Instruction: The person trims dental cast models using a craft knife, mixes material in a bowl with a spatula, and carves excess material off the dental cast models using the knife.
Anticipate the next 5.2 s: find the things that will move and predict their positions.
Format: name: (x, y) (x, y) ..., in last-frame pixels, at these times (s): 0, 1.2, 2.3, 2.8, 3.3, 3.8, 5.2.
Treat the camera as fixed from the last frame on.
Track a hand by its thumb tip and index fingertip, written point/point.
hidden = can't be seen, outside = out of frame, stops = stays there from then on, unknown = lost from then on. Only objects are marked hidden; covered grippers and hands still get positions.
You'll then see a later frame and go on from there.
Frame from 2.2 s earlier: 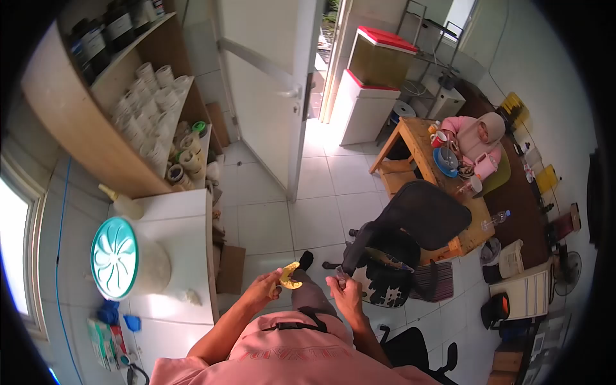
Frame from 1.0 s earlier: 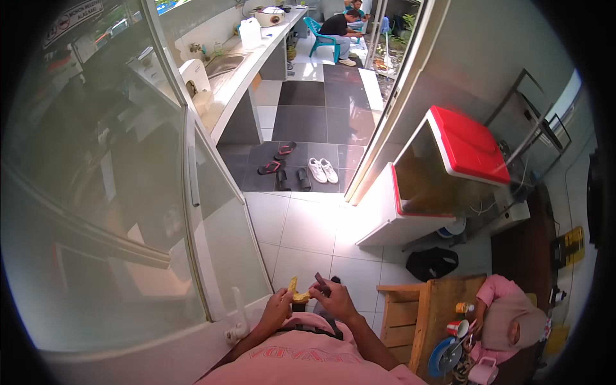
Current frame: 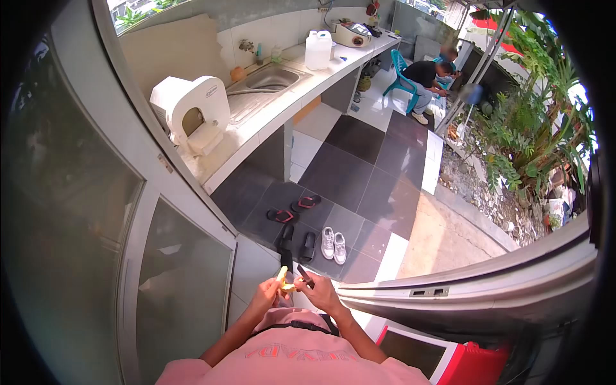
yellow horseshoe-shaped dental cast: (284, 281) (366, 104) (358, 52) (348, 50) (340, 51) stops
small yellow partial dental cast: hidden (336, 110) (347, 63) (344, 48) (339, 52) stops
metal craft knife: (305, 276) (375, 104) (363, 51) (353, 48) (342, 48) (338, 46) (350, 45)
left hand: (279, 278)/(286, 285) (341, 105)/(341, 108) (351, 60)/(347, 61) (345, 48)/(343, 46) stops
right hand: (297, 280)/(299, 280) (372, 104)/(374, 107) (361, 52)/(363, 53) (352, 49)/(352, 51) (342, 49)/(343, 51) (340, 46)/(338, 46) (351, 45)/(349, 45)

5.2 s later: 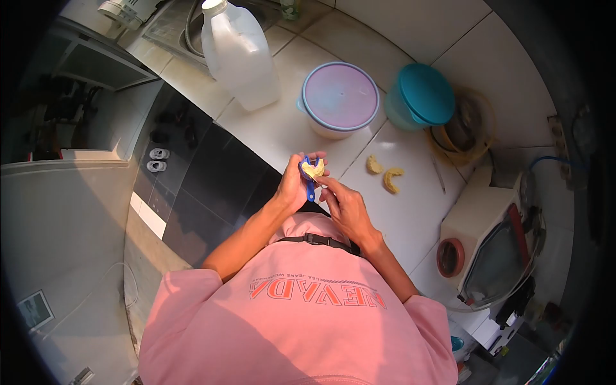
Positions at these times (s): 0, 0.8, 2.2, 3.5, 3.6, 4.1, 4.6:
metal craft knife: (321, 185) (325, 182) (334, 182) (309, 186) (311, 187) (320, 190) (326, 187)
blue dental impression tray: (310, 177) (315, 172) (306, 172) (281, 159) (281, 161) (289, 165) (299, 159)
yellow horseshoe-shaped dental cast: (313, 169) (316, 163) (315, 166) (300, 164) (301, 165) (303, 163) (311, 159)
left hand: (300, 153)/(323, 155) (303, 152)/(322, 148) (301, 140)/(323, 141) (287, 144)/(303, 151) (288, 145)/(303, 150) (285, 146)/(301, 149) (288, 139)/(309, 146)
right hand: (325, 193)/(320, 181) (331, 190)/(323, 173) (345, 195)/(338, 183) (325, 206)/(313, 184) (327, 206)/(313, 184) (328, 205)/(318, 180) (331, 204)/(326, 177)

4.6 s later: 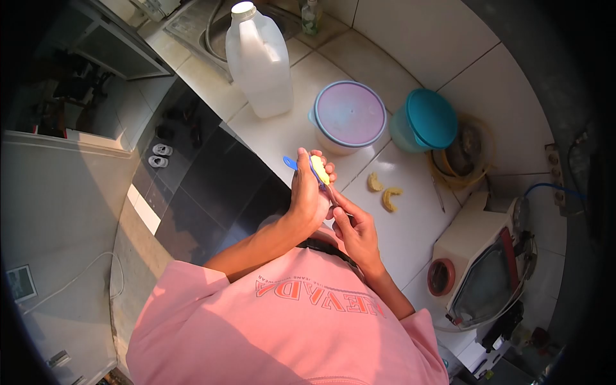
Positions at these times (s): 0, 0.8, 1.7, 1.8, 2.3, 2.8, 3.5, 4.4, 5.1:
metal craft knife: (331, 196) (328, 192) (333, 196) (335, 195) (344, 187) (348, 190) (329, 185) (332, 184) (359, 189)
blue dental impression tray: (308, 168) (304, 167) (313, 173) (315, 173) (320, 178) (311, 173) (321, 175) (323, 175) (333, 178)
yellow horseshoe-shaped dental cast: (320, 169) (317, 165) (325, 166) (327, 166) (330, 167) (316, 162) (325, 163) (328, 162) (345, 170)
left hand: (301, 148)/(319, 156) (290, 146)/(318, 149) (302, 154)/(322, 149) (302, 153)/(324, 147) (280, 135)/(321, 133) (303, 141)/(315, 152) (307, 145)/(320, 158) (308, 145)/(326, 156) (332, 150)/(347, 154)
right hand: (335, 213)/(332, 187) (335, 212)/(329, 183) (335, 212)/(334, 186) (336, 212)/(336, 187) (355, 207)/(350, 182) (357, 214)/(352, 187) (336, 204)/(333, 181) (339, 201)/(337, 176) (373, 210)/(366, 188)

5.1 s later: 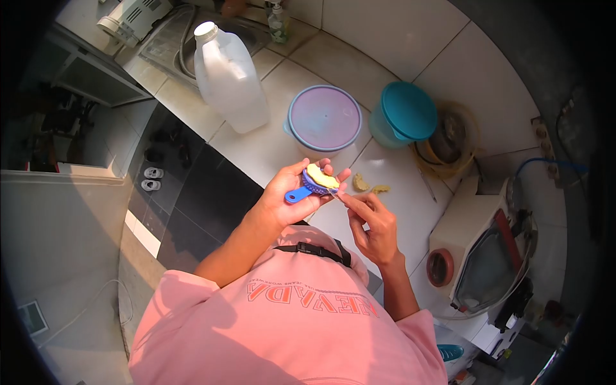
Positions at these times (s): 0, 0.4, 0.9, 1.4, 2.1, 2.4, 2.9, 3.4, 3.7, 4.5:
metal craft knife: (337, 195) (336, 197) (349, 202) (351, 201) (349, 205) (325, 196) (322, 189) (321, 189) (333, 192) (350, 195)
blue dental impression tray: (310, 187) (308, 190) (311, 198) (314, 199) (315, 198) (309, 193) (310, 184) (310, 183) (308, 182) (318, 192)
left hand: (306, 159)/(321, 161) (305, 165)/(319, 170) (311, 170)/(325, 177) (315, 171)/(330, 174) (308, 164)/(327, 172) (298, 160)/(318, 164) (296, 155)/(317, 154) (291, 156)/(318, 153) (290, 146)/(312, 150) (312, 160)/(328, 165)
right hand: (354, 213)/(343, 194) (355, 212)/(339, 192) (371, 208)/(346, 198) (367, 211)/(350, 195) (374, 210)/(350, 198) (334, 213)/(326, 192) (328, 209)/(323, 186) (326, 208)/(325, 186) (343, 208)/(337, 189) (353, 205)/(351, 188)

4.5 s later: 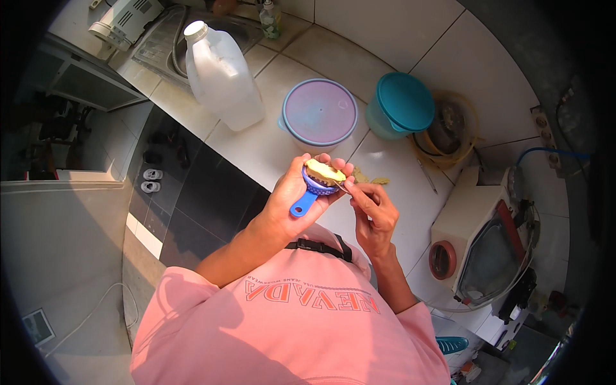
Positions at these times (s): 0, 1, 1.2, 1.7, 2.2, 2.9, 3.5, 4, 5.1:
metal craft knife: (346, 190) (357, 192) (358, 190) (379, 188) (378, 194) (373, 199) (394, 201) (400, 201) (406, 207)
blue dental impression tray: (314, 188) (320, 193) (321, 192) (321, 197) (308, 188) (303, 185) (313, 181) (322, 187) (337, 183)
yellow horseshoe-shaped dental cast: (325, 171) (330, 178) (331, 177) (357, 177) (354, 183) (354, 186) (372, 184) (381, 187) (383, 194)
left hand: (307, 155)/(323, 159) (310, 155)/(336, 162) (312, 155)/(339, 161) (316, 157)/(346, 168) (287, 150)/(329, 162) (274, 147)/(324, 155) (291, 151)/(324, 156) (329, 190)/(320, 178) (335, 207)/(339, 161)
right hand: (350, 200)/(347, 182) (344, 192)/(337, 175) (347, 188)/(341, 174) (369, 182)/(356, 183) (369, 187)/(351, 192) (370, 186)/(348, 194) (371, 206)/(372, 186) (379, 207)/(380, 188) (378, 218)/(385, 192)

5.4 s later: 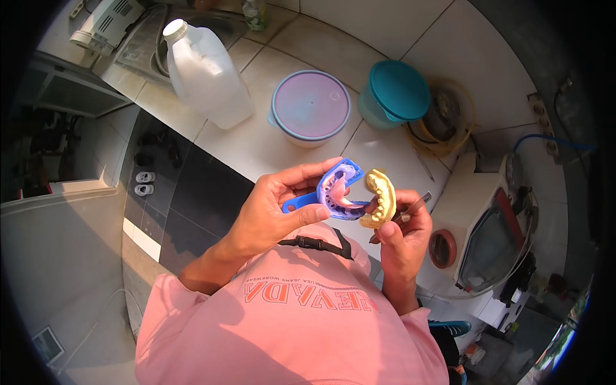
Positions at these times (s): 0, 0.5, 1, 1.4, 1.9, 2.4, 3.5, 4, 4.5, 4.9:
metal craft knife: (408, 213) (412, 215) (409, 211) (408, 209) (392, 204) (402, 201) (403, 209) (403, 211) (403, 213) (409, 205)
blue dental impression tray: (335, 192) (336, 194) (307, 182) (304, 184) (305, 176) stops
yellow horseshoe-shaped dental cast: (383, 198) (385, 202) (385, 198) (385, 201) (374, 198) (363, 206) (363, 212) (361, 212) (362, 214) (388, 186)
left hand: (332, 214)/(334, 161) (332, 212)/(335, 164) (303, 185)/(302, 170) (298, 184)/(298, 174) (367, 227)/(370, 191) (358, 222)/(368, 197) (345, 225)/(362, 197) (336, 221)/(357, 199) (337, 222)/(356, 202) (278, 175)/(274, 151)
right hand: (378, 227)/(384, 195) (380, 230)/(385, 199) (392, 222)/(381, 194) (386, 225)/(381, 197) (382, 204)/(365, 186) (388, 204)/(380, 194) (374, 219)/(378, 185) (364, 222)/(377, 188) (364, 222)/(379, 191) (388, 197)/(402, 191)

